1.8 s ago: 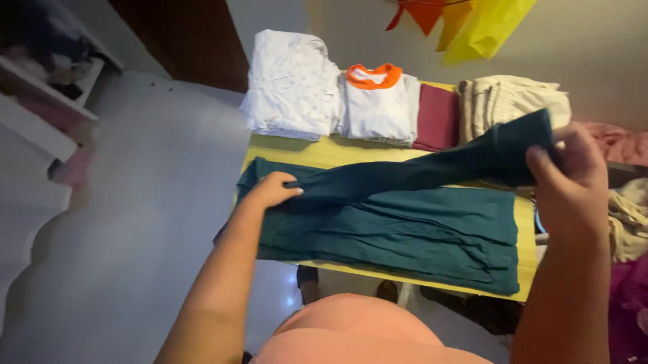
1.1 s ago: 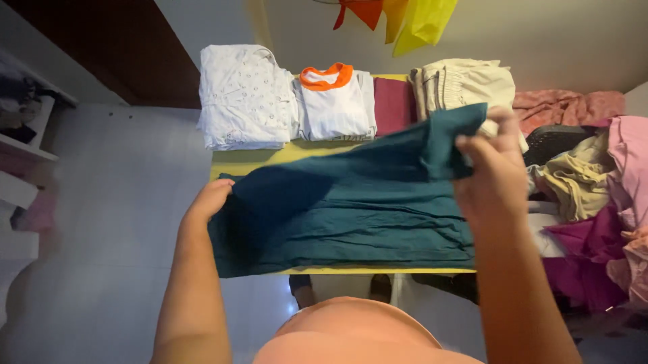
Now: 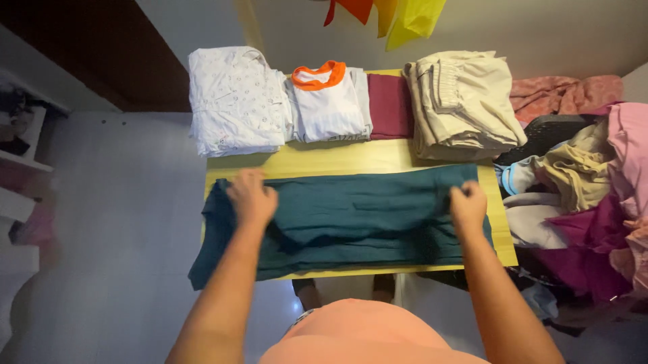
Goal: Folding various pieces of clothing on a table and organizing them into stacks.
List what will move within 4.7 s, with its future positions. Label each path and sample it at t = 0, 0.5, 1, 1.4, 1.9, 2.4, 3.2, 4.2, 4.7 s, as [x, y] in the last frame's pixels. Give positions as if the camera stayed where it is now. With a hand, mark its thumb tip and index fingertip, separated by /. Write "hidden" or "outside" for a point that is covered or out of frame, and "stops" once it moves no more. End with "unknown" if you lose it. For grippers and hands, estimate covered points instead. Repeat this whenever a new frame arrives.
dark teal long-sleeve shirt: [344, 222] [347, 219] [346, 218] [344, 215] [345, 211] [352, 210] [343, 214] stops
left hand: [268, 191]/[260, 174] [271, 204]/[245, 182] [214, 192]/[221, 178] [224, 170]/[226, 166] [225, 176]/[225, 168] [255, 183]/[253, 171] [221, 190]/[225, 191] [284, 197]/[281, 197] [283, 189]/[279, 187]
right hand: [453, 189]/[456, 190] [446, 192]/[448, 183] [450, 196]/[445, 192] [453, 201]/[449, 197] [480, 192]/[472, 186] [474, 180]/[476, 171] [493, 212]/[497, 224] [464, 190]/[460, 189] [452, 200]/[466, 190]

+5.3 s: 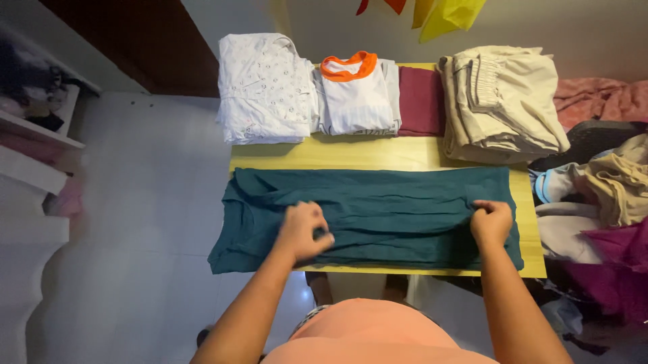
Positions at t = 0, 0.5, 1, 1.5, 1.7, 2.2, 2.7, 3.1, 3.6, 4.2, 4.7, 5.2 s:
dark teal long-sleeve shirt: [369, 218] [367, 218] [370, 221] [359, 220] [360, 218] [352, 216] [320, 218] [317, 220] [314, 220] [316, 221] [402, 218] [365, 219]
left hand: [322, 235]/[320, 227] [284, 181]/[281, 174] [352, 238]/[340, 198] [422, 233]/[419, 207] [435, 238]/[437, 213] [423, 196]/[423, 193] [336, 207]/[346, 209] [326, 203]/[323, 183] [345, 239]/[322, 221] [333, 238]/[321, 221] [378, 233]/[379, 220] [341, 220]/[338, 211]
right hand: [484, 209]/[477, 201] [485, 215]/[478, 206] [441, 221]/[448, 199] [491, 217]/[512, 218] [491, 215]/[490, 217] [451, 224]/[449, 178] [389, 206]/[388, 185] [381, 199]/[385, 176] [363, 213]/[360, 191] [383, 217]/[414, 200] [466, 208]/[477, 188] [361, 219]/[372, 182]

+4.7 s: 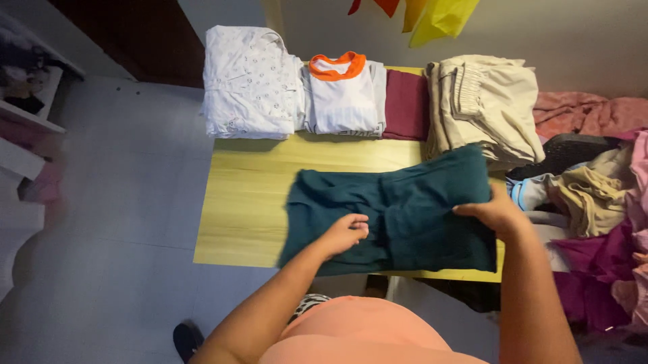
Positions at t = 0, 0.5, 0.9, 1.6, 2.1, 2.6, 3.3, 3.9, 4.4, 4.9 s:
dark teal long-sleeve shirt: [390, 217] [352, 217] [350, 216] [348, 217] [394, 166] [368, 224] [369, 223] [370, 215] [345, 85] [372, 93]
left hand: [366, 232]/[367, 220] [329, 217]/[326, 209] [329, 222]/[297, 198] [350, 251]/[334, 198] [307, 167]/[346, 171] [334, 209]/[317, 194] [335, 181]/[326, 172] [332, 192]/[320, 185] [330, 114]/[308, 78] [339, 152]/[334, 111]
right hand: [452, 211]/[464, 191] [349, 216]/[361, 180] [372, 217]/[387, 191] [365, 220]/[399, 194] [384, 215]/[372, 178] [388, 229]/[397, 208] [421, 188]/[426, 184] [396, 208]/[396, 203] [378, 113]/[396, 89] [380, 170]/[381, 142]

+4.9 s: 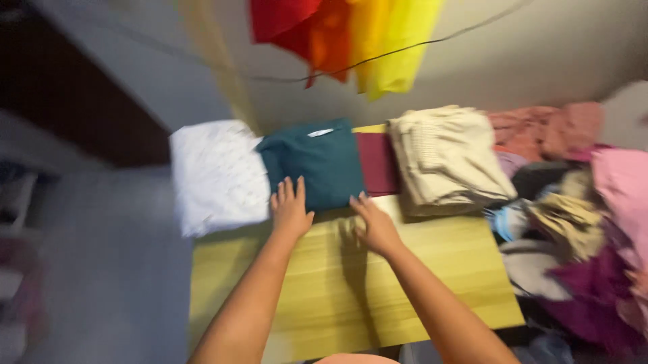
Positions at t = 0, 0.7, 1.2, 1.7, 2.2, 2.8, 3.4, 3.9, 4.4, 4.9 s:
peach garment: hidden outside outside [585, 284] [346, 246] [391, 278] [380, 280] [363, 272] [370, 261] [339, 269]
left hand: [313, 215]/[301, 177] [530, 264]/[530, 259] [615, 314]/[627, 267] [565, 220]/[573, 174] [191, 221]/[191, 206] [348, 247]/[355, 232] [386, 273]/[389, 237] [339, 239]/[360, 217] [232, 232]/[247, 215] [250, 210]/[295, 200]
right hand: [356, 228]/[353, 200] [625, 231]/outside outside [643, 240]/outside [436, 238]/[436, 220] [471, 232]/[459, 208] [433, 258]/[419, 242] [392, 272]/[393, 256] [502, 201]/[503, 183] [365, 274]/[349, 222]

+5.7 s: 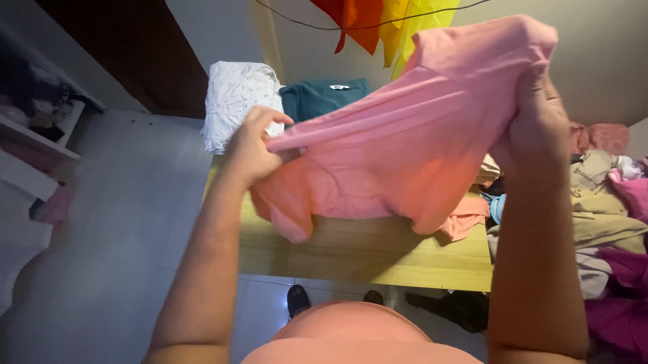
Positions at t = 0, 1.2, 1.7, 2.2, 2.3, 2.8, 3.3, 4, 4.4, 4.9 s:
peach garment: [395, 152] [381, 187] [349, 189] [357, 205] [354, 198] [350, 168] [329, 193] [311, 188] [297, 181] [297, 164]
left hand: [302, 149]/[291, 119] [344, 178]/[334, 129] [329, 119]/[339, 123] [369, 187]/[378, 177] [343, 166]/[357, 162] [274, 143]/[286, 138] [355, 144]/[356, 133] [315, 142]/[324, 134] [315, 110]/[325, 130] [257, 55]/[288, 69]
right hand: [548, 62]/[505, 46] [453, 130]/[432, 99] [379, 189]/[382, 168] [392, 179]/[389, 163] [407, 185]/[406, 169] [457, 119]/[455, 109] [353, 168]/[367, 125] [349, 136]/[359, 130] [319, 180]/[330, 144] [353, 158]/[353, 166]

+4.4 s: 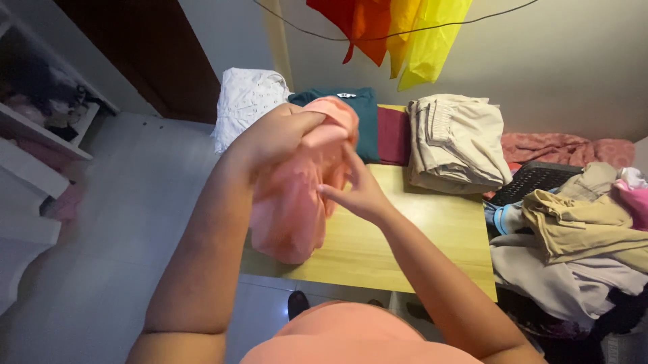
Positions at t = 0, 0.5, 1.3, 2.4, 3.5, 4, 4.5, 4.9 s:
peach garment: [301, 187] [301, 170] [288, 147] [293, 156] [368, 200] [384, 194] [363, 194] [367, 218]
left hand: [321, 117]/[329, 137] [264, 62]/[295, 76] [61, 40]/[116, 22] [45, 56]/[104, 19] [329, 223]/[339, 209] [321, 207]/[336, 213] [311, 148]/[325, 141] [350, 205]/[352, 202]
right hand: [323, 186]/[335, 151] [357, 165]/[357, 172] [480, 142]/[481, 99] [518, 125]/[522, 93] [418, 153]/[409, 149] [505, 108]/[493, 105] [448, 168]/[443, 144] [390, 205]/[384, 187]

